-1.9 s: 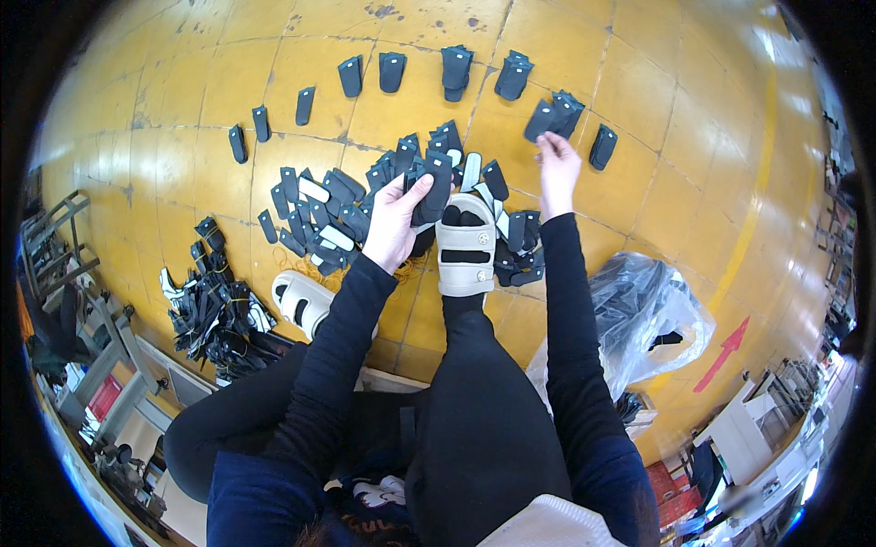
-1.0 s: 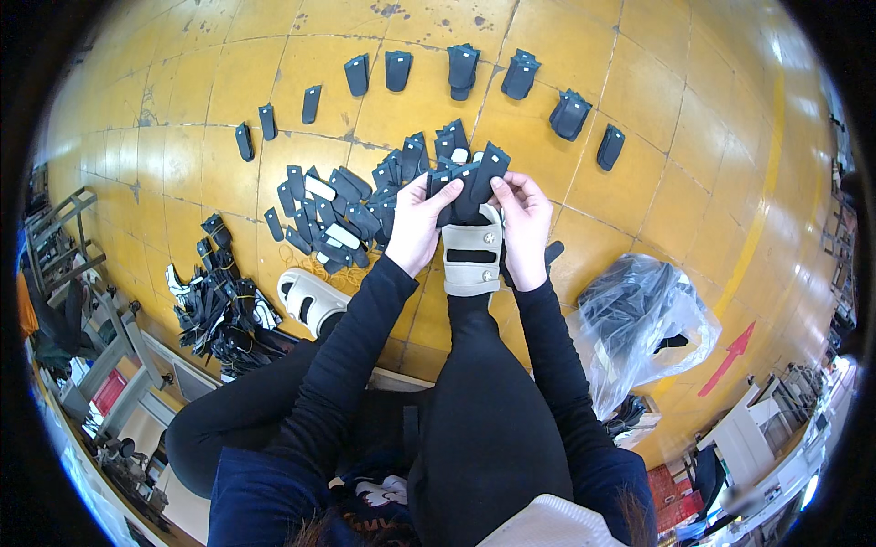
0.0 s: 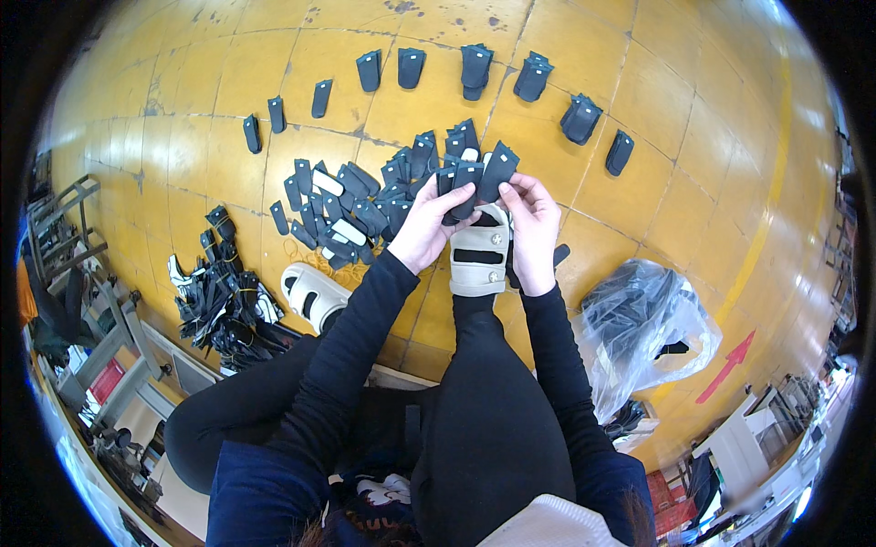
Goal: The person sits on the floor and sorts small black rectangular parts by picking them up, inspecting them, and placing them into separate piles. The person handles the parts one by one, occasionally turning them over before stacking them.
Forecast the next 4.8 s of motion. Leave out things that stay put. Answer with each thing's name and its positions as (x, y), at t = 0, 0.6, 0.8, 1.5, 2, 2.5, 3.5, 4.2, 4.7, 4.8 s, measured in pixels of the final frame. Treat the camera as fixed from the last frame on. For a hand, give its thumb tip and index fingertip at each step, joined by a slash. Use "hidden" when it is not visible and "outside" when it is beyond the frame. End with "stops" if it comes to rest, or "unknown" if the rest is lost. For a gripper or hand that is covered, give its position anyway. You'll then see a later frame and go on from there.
handful of black pieces: (458, 189) (450, 175) (448, 173) (439, 183) (453, 185) (457, 187) (460, 189) (459, 190) (439, 199) (437, 204)
black rectangular piece: (498, 171) (482, 168) (479, 165) (472, 175) (623, 160) (645, 176) stops
black rectangular piece: hidden hidden hidden hidden hidden hidden (538, 194) (511, 205) (477, 207) (476, 213)
left hand: (466, 185)/(469, 173) (467, 184)/(458, 178) (466, 181)/(457, 175) (456, 190)/(446, 186) (452, 179)/(465, 175) (456, 186)/(457, 179) (477, 189)/(473, 173) (480, 199)/(475, 180) (443, 183)/(461, 185) (426, 184)/(450, 189)
right hand: (504, 187)/(506, 178) (452, 234)/(455, 234) (444, 227)/(449, 226) (463, 208)/(464, 199) (622, 173)/(616, 173) (643, 189)/(651, 189) (543, 198)/(545, 192) (517, 208)/(521, 198) (484, 211)/(488, 198) (481, 214)/(485, 200)

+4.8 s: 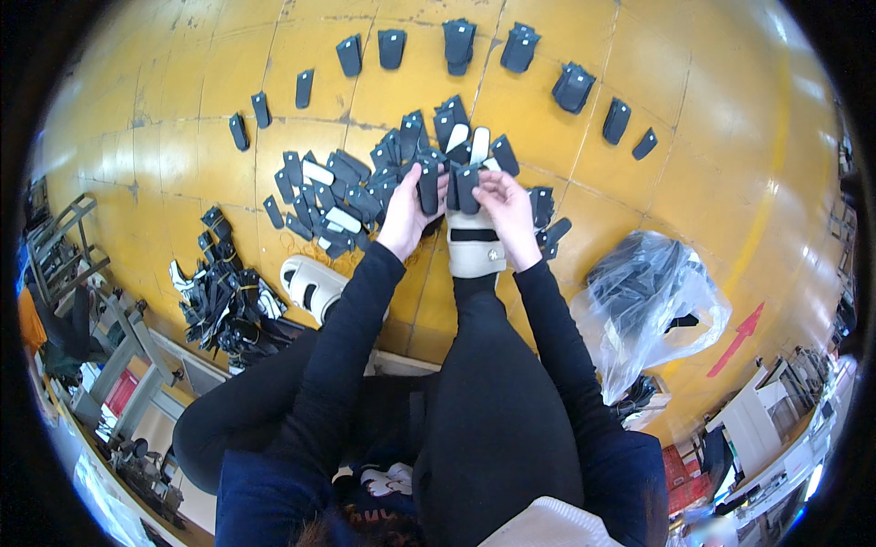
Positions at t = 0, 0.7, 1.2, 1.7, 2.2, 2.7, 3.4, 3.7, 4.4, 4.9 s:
black rectangular piece: (468, 189) (460, 191) (572, 170) (619, 174) (614, 176) hidden hidden hidden hidden hidden
black rectangular piece: (505, 155) (505, 155) (505, 155) (505, 155) (497, 152) (615, 169) (614, 175) (614, 175) hidden hidden
black rectangular piece: hidden (454, 110) (454, 110) (454, 110) (454, 110) (454, 110) (448, 106) (459, 112) (617, 173) (617, 173)
black rectangular piece: hidden hidden hidden hidden hidden hidden hidden (403, 166) (393, 137) (282, 221)
left hand: (415, 163)/(441, 167) (438, 172)/(446, 165) (431, 173)/(440, 171) (421, 167)/(433, 161) (426, 167)/(435, 161) (426, 166)/(437, 158) (427, 182)/(426, 172) (414, 168)/(403, 152) (407, 140)/(396, 134) (271, 245)/(279, 228)
right hand: (474, 190)/(478, 175) (459, 192)/(460, 174) (569, 173)/(572, 163) (618, 176)/(630, 166) (495, 162)/(507, 141) (617, 171)/(626, 160) (451, 117)/(463, 102) (467, 113)/(473, 106) (611, 202)/(629, 193) (554, 262)/(559, 247)

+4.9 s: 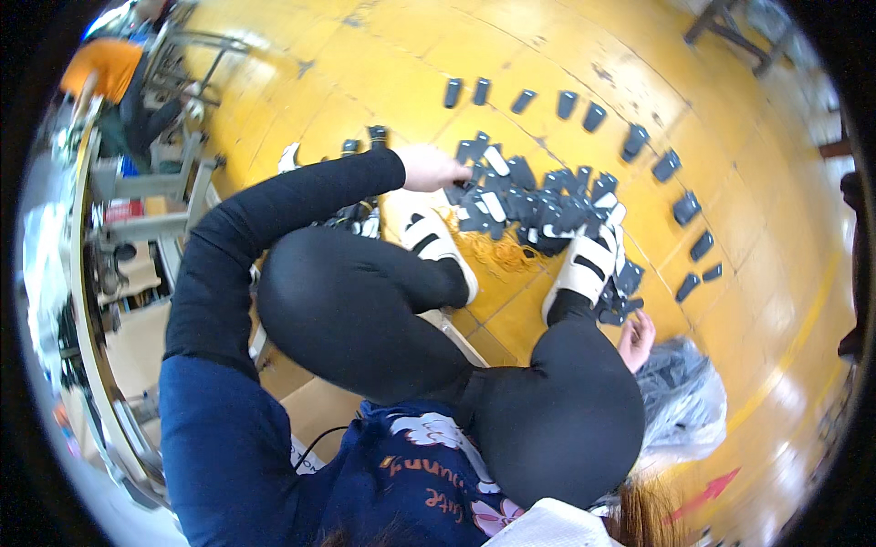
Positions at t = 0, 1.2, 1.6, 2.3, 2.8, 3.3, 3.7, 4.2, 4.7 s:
black rectangular piece: (469, 174) (466, 230) (354, 225) (358, 224) (373, 227) (358, 209) (356, 210) (368, 235) (397, 252)
rubber-banded bundle of black pieces with white backing: hidden (375, 233) (375, 233) (375, 233) (375, 233) (375, 233) (375, 233) (373, 231) (396, 240)
left hand: (448, 183)/(461, 177) (457, 234)/(457, 229) (359, 234)/(358, 233) (377, 238)/(376, 240) (374, 229)/(376, 227) (356, 211)/(364, 205) (353, 210)/(359, 202) (378, 231)/(362, 231) (384, 246)/(393, 245)
right hand: (629, 324)/(638, 314) (620, 269)/(615, 262) (626, 271)/(622, 263) (628, 270)/(623, 263) (630, 271)/(626, 264) (621, 270)/(616, 264) (616, 269)/(611, 264) stops

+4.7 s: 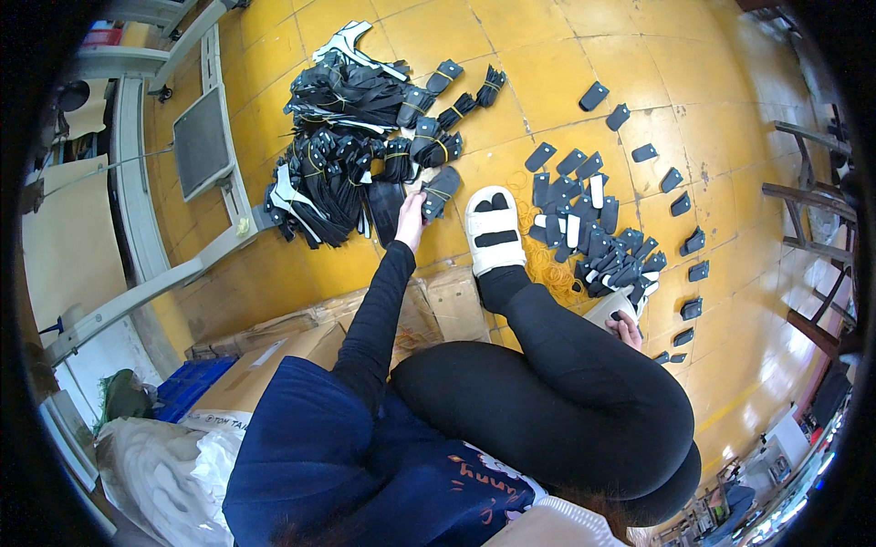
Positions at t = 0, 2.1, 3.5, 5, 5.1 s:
black rectangular piece: (431, 204) (429, 203) (392, 156) (444, 113) (445, 116)
left hand: (421, 191)/(428, 192) (427, 206)/(431, 206) (402, 154)/(387, 156) (458, 119)/(441, 107) (457, 118)/(438, 105)

